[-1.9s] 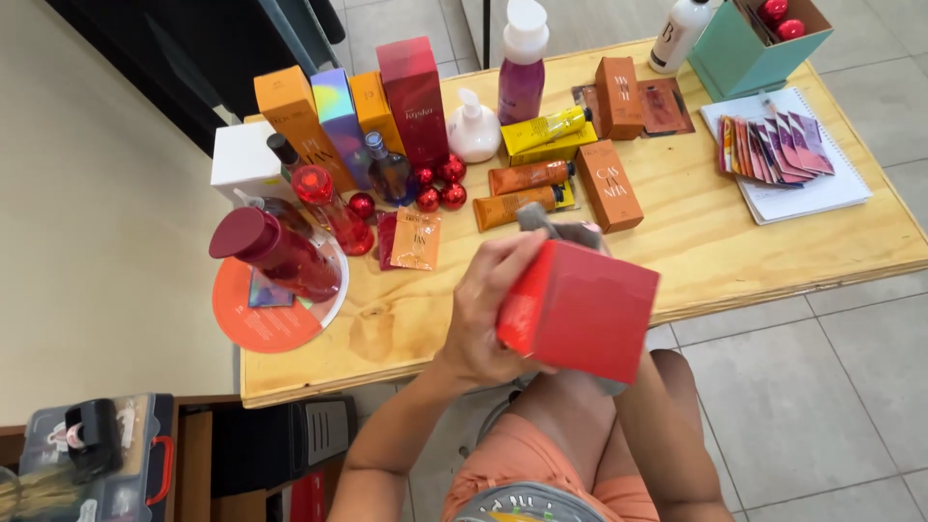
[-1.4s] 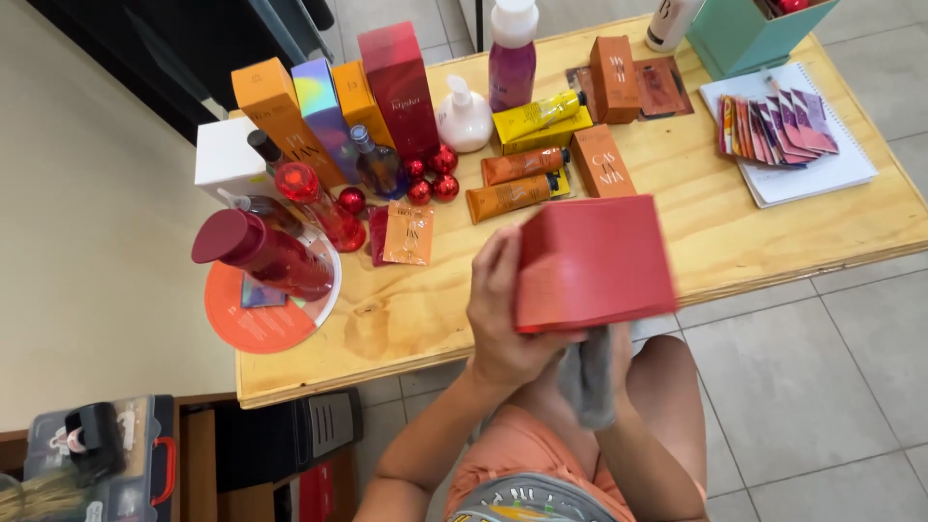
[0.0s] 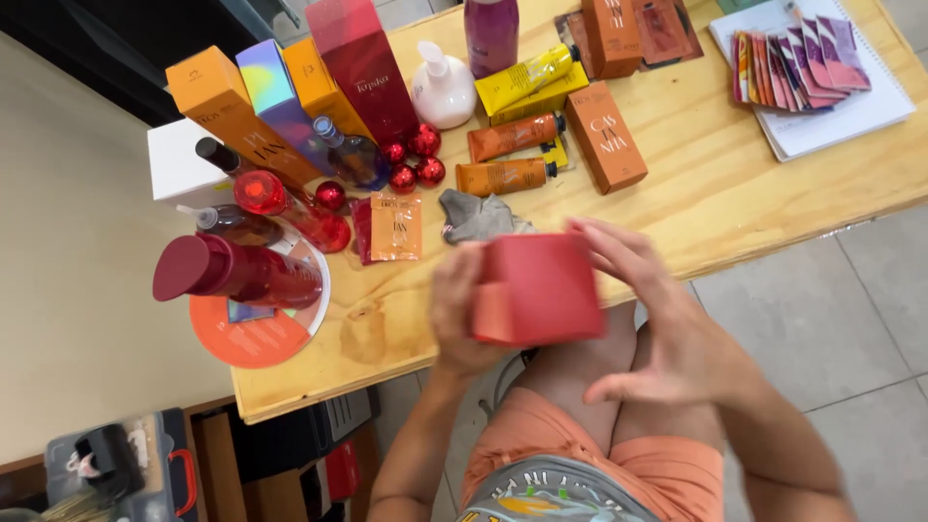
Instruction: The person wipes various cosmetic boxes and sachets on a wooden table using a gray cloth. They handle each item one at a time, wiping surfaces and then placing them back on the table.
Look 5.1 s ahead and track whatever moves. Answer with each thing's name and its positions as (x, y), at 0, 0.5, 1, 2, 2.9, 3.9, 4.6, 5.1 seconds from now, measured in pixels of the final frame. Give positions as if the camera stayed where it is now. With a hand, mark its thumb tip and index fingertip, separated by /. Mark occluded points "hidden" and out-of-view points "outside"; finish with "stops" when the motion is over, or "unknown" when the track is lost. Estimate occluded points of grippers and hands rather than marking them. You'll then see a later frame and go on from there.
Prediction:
red cosmetic box: (536, 287) (543, 114) outside outside stops
gray cloth: (480, 219) (480, 219) (480, 219) (480, 219) (480, 219) (552, 330) (611, 279) (621, 260)
purple and pink sachet: (841, 52) (841, 52) (841, 52) (843, 49) (469, 280) (578, 270) (584, 285) (551, 231)
left hand: (517, 330)/(470, 262) (570, 265)/(551, 229) (570, 267)/(560, 240) (569, 268)/(566, 247) (444, 269)/(444, 222) (523, 290)/(558, 276) (554, 269)/(595, 245) (534, 236)/(534, 218)

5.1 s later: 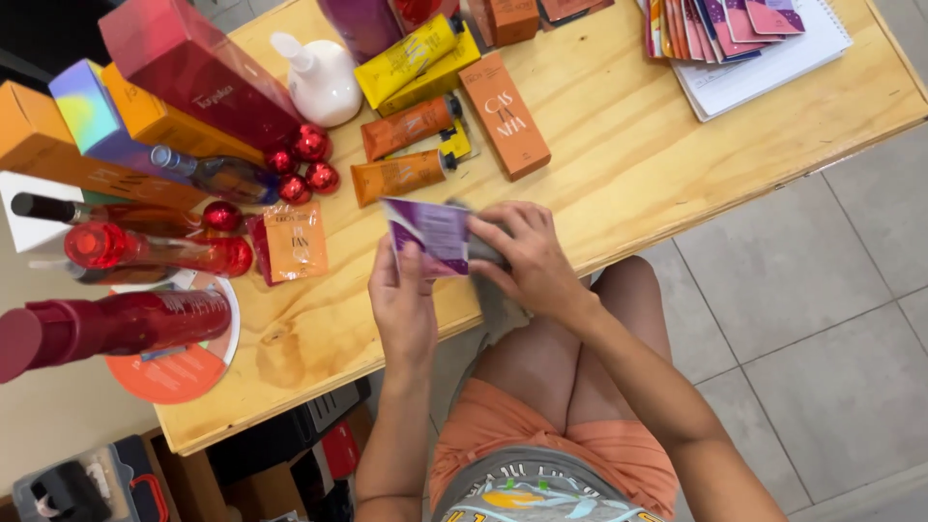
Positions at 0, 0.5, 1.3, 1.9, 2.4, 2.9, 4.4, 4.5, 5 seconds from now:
gray cloth: (490, 268) (467, 252) (467, 252) (467, 252) (457, 252) (459, 304) (417, 250) stops
purple and pink sachet: (429, 236) (578, 224) (583, 188) (583, 188) (583, 188) (583, 188) (583, 188) (583, 188) hidden
purple and pink sachet: (773, 15) (773, 15) outside (472, 238) (339, 295) (532, 227) (517, 281) (570, 215) (586, 190)
left hand: (411, 245)/(414, 223) (555, 221)/(554, 207) (522, 271)/(526, 253) (465, 276)/(453, 206) (297, 319)/(308, 253) (476, 308)/(487, 274) (489, 275)/(485, 303) (488, 260)/(483, 290) (508, 263)/(494, 290)
right hand: (476, 261)/(467, 226) (599, 196)/(606, 200) (789, 50)/(777, 2) (518, 289)/(496, 265) (453, 272)/(439, 239) (479, 319)/(459, 274) (571, 233)/(568, 256) (613, 181)/(604, 200) (706, 88)/(721, 61)

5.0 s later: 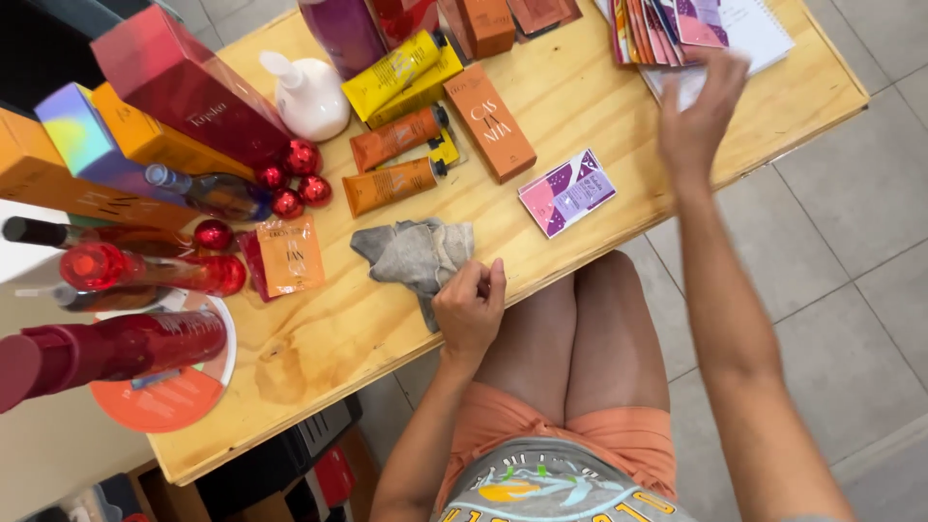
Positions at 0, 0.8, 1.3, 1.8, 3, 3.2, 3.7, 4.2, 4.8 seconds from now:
gray cloth: (415, 257) (415, 257) (429, 278) (414, 303) (433, 250) stops
purple and pink sachet: (702, 22) (383, 310) (287, 354) (422, 299) (508, 280) (566, 189) stops
purple and pink sachet: hidden (680, 32) (680, 32) (680, 32) (680, 32) (680, 32) outside hidden (422, 376)
left hand: (496, 267)/(485, 295) (363, 312)/(353, 250) (262, 378)/(291, 282) (368, 319)/(421, 245) (458, 293)/(473, 303) (405, 293)/(427, 297) (387, 289)/(410, 289) (464, 293)/(444, 247) (396, 347)/(413, 289)
right hand: (668, 91)/(679, 66) (428, 326)/(420, 303) (403, 265)/(392, 242) (434, 334)/(412, 326) (550, 218)/(547, 242) (592, 135)/(599, 162) (692, 56)/outside (602, 173)/(592, 148) (722, 20)/(730, 12)

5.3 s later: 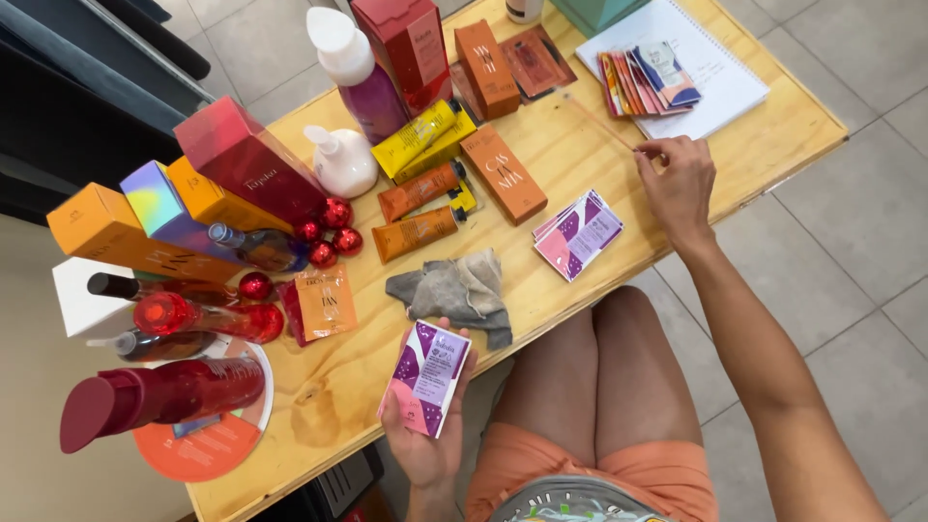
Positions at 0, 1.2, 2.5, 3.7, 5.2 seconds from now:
gray cloth: (455, 293) (477, 318) (462, 288) (462, 288) (420, 367)
purple and pink sachet: (426, 378) (460, 347) (491, 345) (572, 224) (572, 224)
blue and white sachet: (667, 75) (667, 75) (667, 75) (679, 92) (437, 321)
left hand: (389, 393)/(417, 332) (449, 361)/(468, 314) (437, 354)/(463, 376) (418, 322)/(443, 321) (414, 362)/(454, 324)
right hand: (640, 153)/(642, 149) (463, 328)/(473, 303) (518, 304)/(525, 321) (699, 117)/(702, 114) (444, 359)/(426, 330)

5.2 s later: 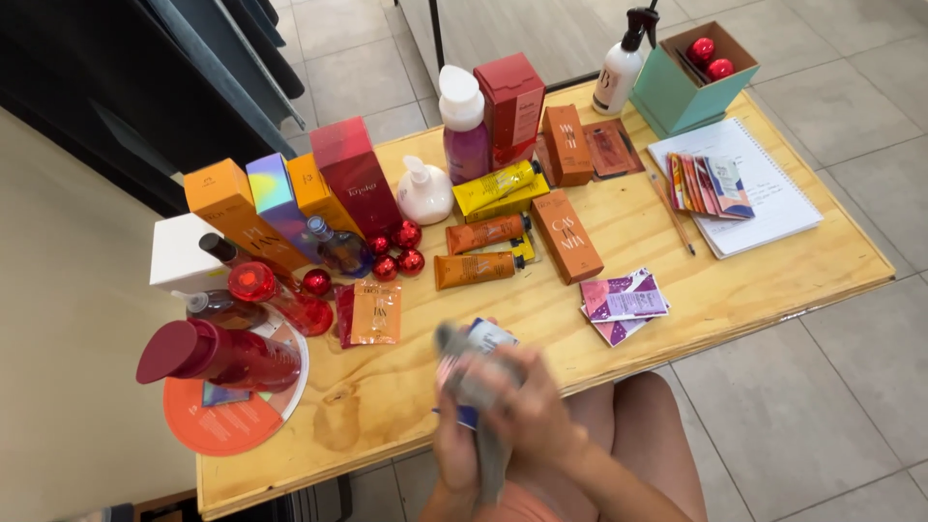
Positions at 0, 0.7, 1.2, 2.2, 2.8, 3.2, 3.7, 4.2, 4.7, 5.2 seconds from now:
gray cloth: (478, 389) (474, 384) (503, 323) (503, 323) (503, 323) (503, 323) (495, 338) (501, 374) (505, 299) (526, 319)
blue and white sachet: (483, 355) (426, 362) (524, 375) (625, 291) stops
blue and white sachet: (729, 187) (729, 187) (729, 187) (736, 190) (750, 242) (457, 371) (364, 372) (467, 397) (458, 374) (525, 366)
left hand: (447, 391)/(490, 364) (384, 397)/(426, 351) (483, 377)/(508, 394) (443, 385)/(471, 420) (516, 384)/(538, 368) (435, 400)/(443, 327) (327, 410)/(339, 333) (432, 415)/(474, 359) (410, 395)/(431, 350) (475, 387)/(489, 385)
right hand: (486, 393)/(478, 360) (465, 398)/(456, 371) (548, 369)/(534, 366) (748, 222)/(745, 203) (736, 240)/(738, 240) (496, 394)/(484, 362) (497, 342)/(488, 321) (508, 388)/(488, 376) (512, 311)/(498, 293) (535, 361)/(542, 357)

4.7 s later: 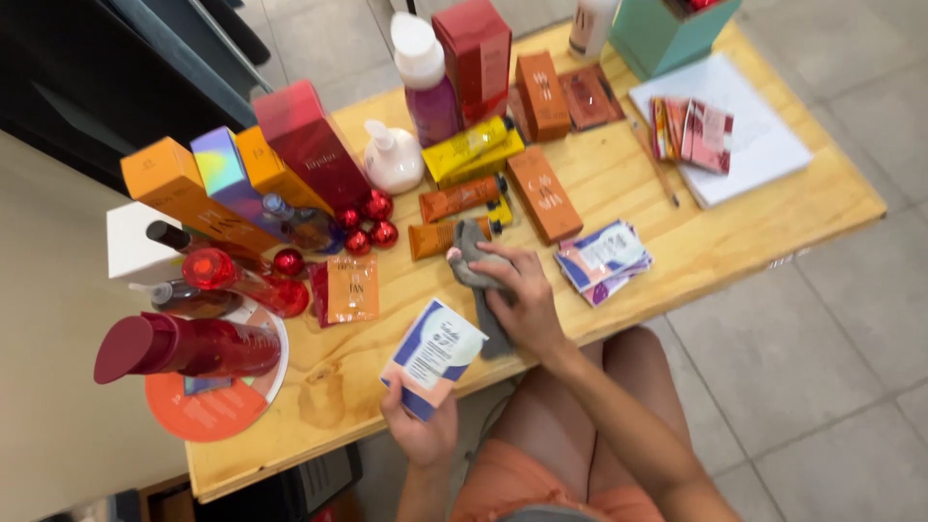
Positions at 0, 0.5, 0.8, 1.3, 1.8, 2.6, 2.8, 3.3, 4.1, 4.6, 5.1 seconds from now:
gray cloth: (478, 276) (500, 296) (500, 296) (500, 296) (500, 296) (483, 288) (452, 361) (474, 271) (483, 300) stops
blue and white sachet: (434, 357) (499, 346) (603, 251) (603, 251) (603, 251) (603, 251) (603, 251) (603, 251) (603, 251) hidden hidden
pink and maroon sachet: (708, 136) (708, 136) (708, 136) (714, 137) (676, 159) (400, 332) (481, 317) (442, 346) (599, 270) (609, 250) (609, 250)
left hand: (391, 378)/(411, 329) (456, 364)/(472, 362) (444, 351)/(446, 342) (428, 354)/(435, 349) (483, 344)/(483, 312) (367, 350)/(378, 303) (410, 354)/(452, 311) (441, 362)/(431, 337) (473, 358)/(465, 353) (459, 369)/(453, 365) (467, 361)/(475, 356)
right hand: (490, 286)/(473, 268) (515, 335)/(522, 331) (624, 238)/(633, 246) (702, 178)/(718, 144) (698, 190)/(686, 181) (483, 315)/(473, 282) (461, 372)/(444, 351) (480, 291)/(461, 270) (614, 258)/(625, 261) (644, 221)/(668, 208) (719, 167)/(716, 163)

